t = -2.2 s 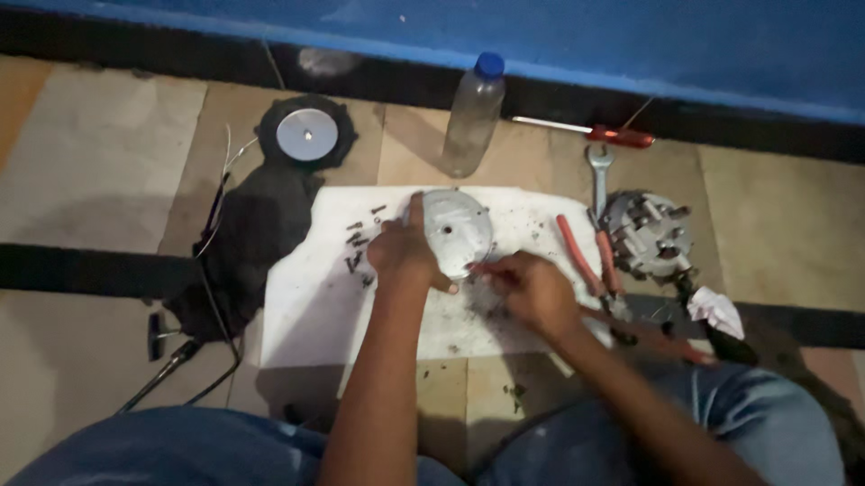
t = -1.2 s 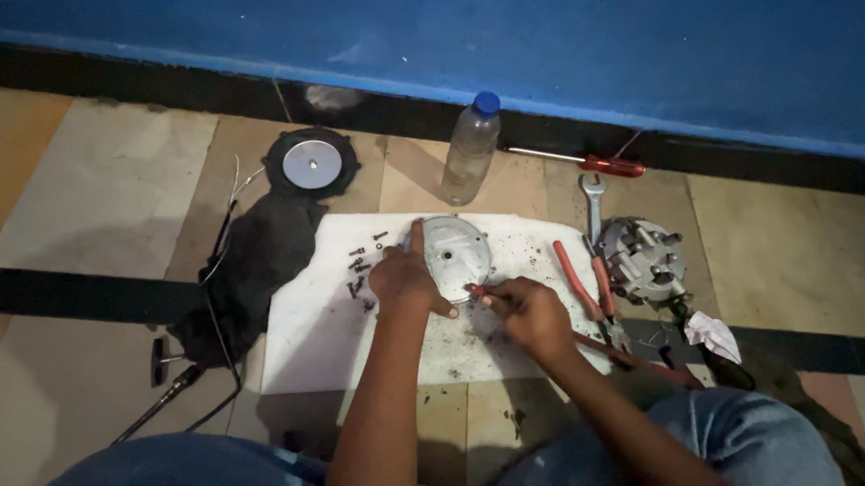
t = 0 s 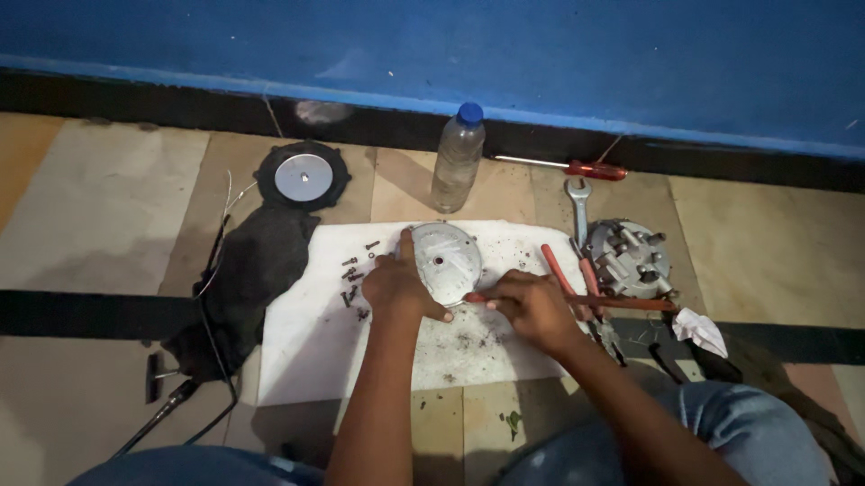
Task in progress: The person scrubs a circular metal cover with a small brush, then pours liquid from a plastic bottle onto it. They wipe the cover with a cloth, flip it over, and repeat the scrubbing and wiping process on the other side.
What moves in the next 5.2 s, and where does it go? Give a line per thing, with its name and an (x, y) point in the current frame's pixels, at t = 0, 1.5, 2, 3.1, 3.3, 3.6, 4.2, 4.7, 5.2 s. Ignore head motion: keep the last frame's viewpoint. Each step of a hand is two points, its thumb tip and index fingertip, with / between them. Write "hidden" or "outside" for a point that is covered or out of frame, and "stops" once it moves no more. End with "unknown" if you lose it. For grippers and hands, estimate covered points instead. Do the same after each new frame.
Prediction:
round silver metal cover: (441, 263) (448, 265) (452, 275) (439, 273) (449, 282) (446, 281) (447, 281) (442, 275) (444, 283)
red hacksaw blade: (574, 300) (614, 326) (587, 334) (571, 362) (587, 393) (584, 392) (582, 387) (577, 361) (580, 394)
left hand: (447, 324)/(397, 228) (457, 312)/(398, 225) (449, 332)/(418, 228) (437, 324)/(406, 234) (425, 297)/(411, 229) (429, 315)/(410, 238) (434, 319)/(409, 238) (422, 308)/(407, 233) (427, 306)/(405, 233)
right hand: (488, 310)/(480, 297) (501, 292)/(496, 281) (477, 294)/(471, 284) (463, 300)/(468, 301) (454, 311)/(460, 308) (456, 301)/(469, 307) (455, 298)/(468, 307) (463, 312)/(478, 317) (453, 306)/(465, 306)

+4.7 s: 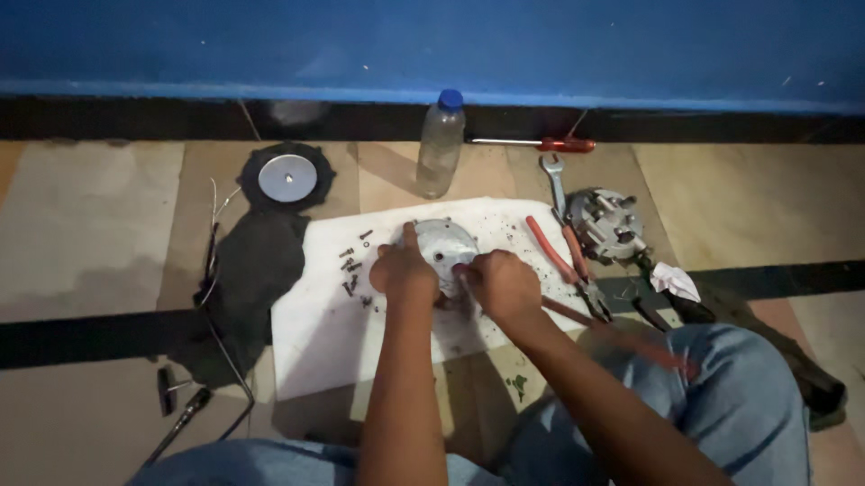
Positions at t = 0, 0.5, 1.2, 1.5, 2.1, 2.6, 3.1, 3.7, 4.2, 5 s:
red hacksaw blade: (576, 317) (582, 345) (576, 330) (578, 336) (580, 349) (580, 301) (575, 331) (582, 339) (581, 311) (571, 311)
left hand: (426, 291)/(403, 223) (431, 288)/(401, 223) (439, 297)/(403, 227) (442, 301)/(403, 228) (453, 310)/(401, 226) (440, 303)/(399, 230) (430, 283)/(401, 225) stops
right hand: (467, 287)/(481, 291) (458, 283)/(468, 282) (466, 275)/(476, 278) stops

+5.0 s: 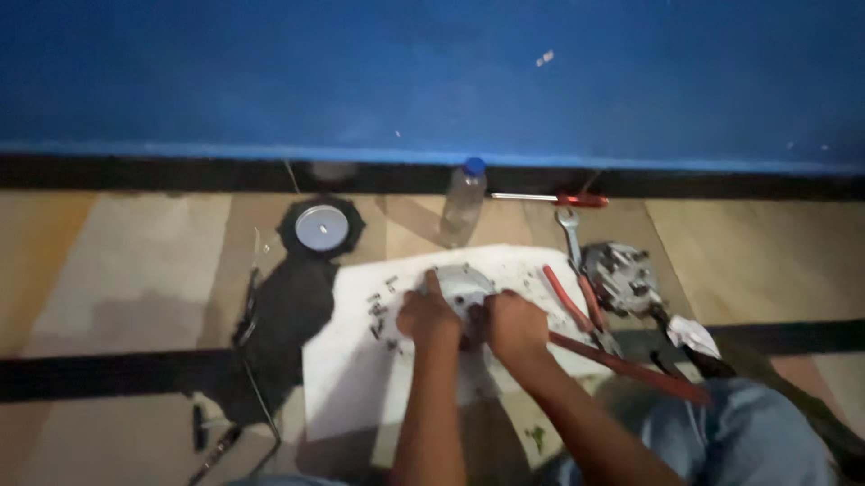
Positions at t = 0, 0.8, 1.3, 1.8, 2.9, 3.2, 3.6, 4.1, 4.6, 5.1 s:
red hacksaw blade: (591, 354) (598, 381) (586, 353) (590, 362) (591, 348) (590, 360) (575, 355) (579, 358) (585, 367) (592, 334)

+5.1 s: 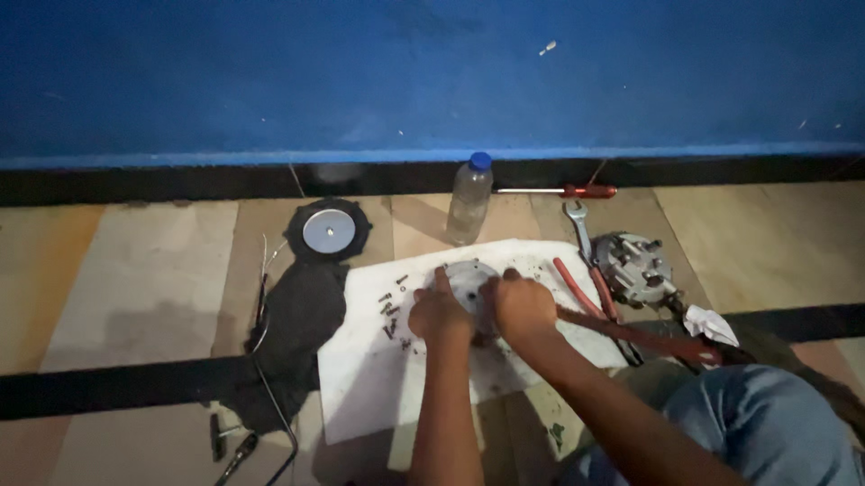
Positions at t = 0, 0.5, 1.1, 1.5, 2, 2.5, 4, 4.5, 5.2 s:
red hacksaw blade: (601, 327) (610, 344) (611, 342) (606, 313) (648, 302) (647, 292) (624, 330) (629, 335) (619, 342)
left hand: (459, 317)/(432, 266) (463, 323)/(432, 268) (466, 316)/(434, 265) (468, 320)/(434, 264) (488, 348)/(435, 262) (481, 348)/(429, 275) (482, 345)/(455, 264) stops
right hand: (495, 304)/(501, 303) (497, 316)/(494, 307) (494, 314)/(489, 307) (487, 296)/(496, 293) (541, 293)/(530, 278) (535, 295)/(529, 287) (517, 315)/(522, 314) (516, 316)/(522, 312) (509, 323)/(515, 318)

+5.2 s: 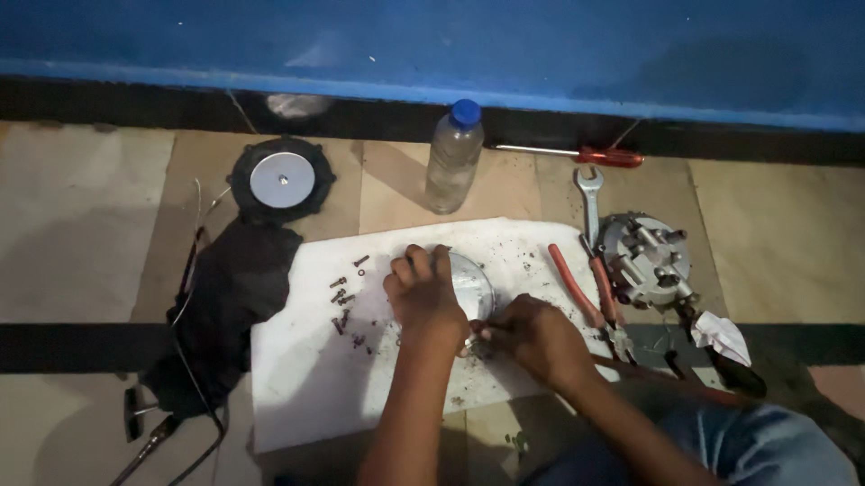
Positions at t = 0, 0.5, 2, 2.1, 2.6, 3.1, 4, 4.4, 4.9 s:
round silver metal cover: (457, 297) (456, 295) (455, 290) (452, 285) (457, 288) (447, 282) (448, 300) (454, 301) (462, 281)
red hacksaw blade: (612, 364) (609, 362) (593, 360) (596, 352) (639, 371) (616, 355) (678, 315) (662, 313) (608, 336)
left hand: (457, 341)/(431, 244) (458, 341)/(433, 244) (460, 333)/(432, 240) (453, 340)/(432, 241) (461, 324)/(438, 246) (441, 294)/(435, 233) (460, 311)/(422, 255) (464, 252)/(450, 266) (448, 222)/(441, 252)
right hand: (484, 326)/(493, 318) (482, 317)/(491, 318) (476, 331)/(475, 319) (473, 328)/(477, 317) (480, 323)/(474, 313) (483, 322)/(474, 309) (532, 282)/(541, 277) (523, 285)/(533, 281) (477, 325)/(484, 264)

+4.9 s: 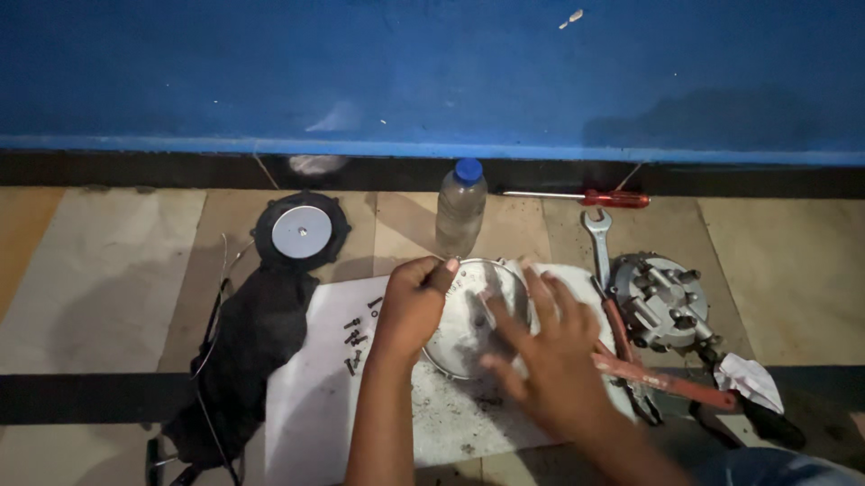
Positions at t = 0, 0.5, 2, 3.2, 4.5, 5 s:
round silver metal cover: (472, 319) (474, 319) (462, 307) (410, 415) (514, 425) (513, 409)
dark olive rag: (827, 436) (827, 436) (827, 436) outside outside outside
left hand: (455, 261)/(450, 290) (456, 262)/(447, 291) (448, 255)/(441, 272) (384, 322)/(363, 339) (483, 358)/(477, 384) (469, 346)/(462, 381)
right hand: (489, 363)/(493, 302) (472, 363)/(473, 302) (509, 336)/(501, 338) outside (537, 407)/(547, 398) (515, 435)/(523, 408)

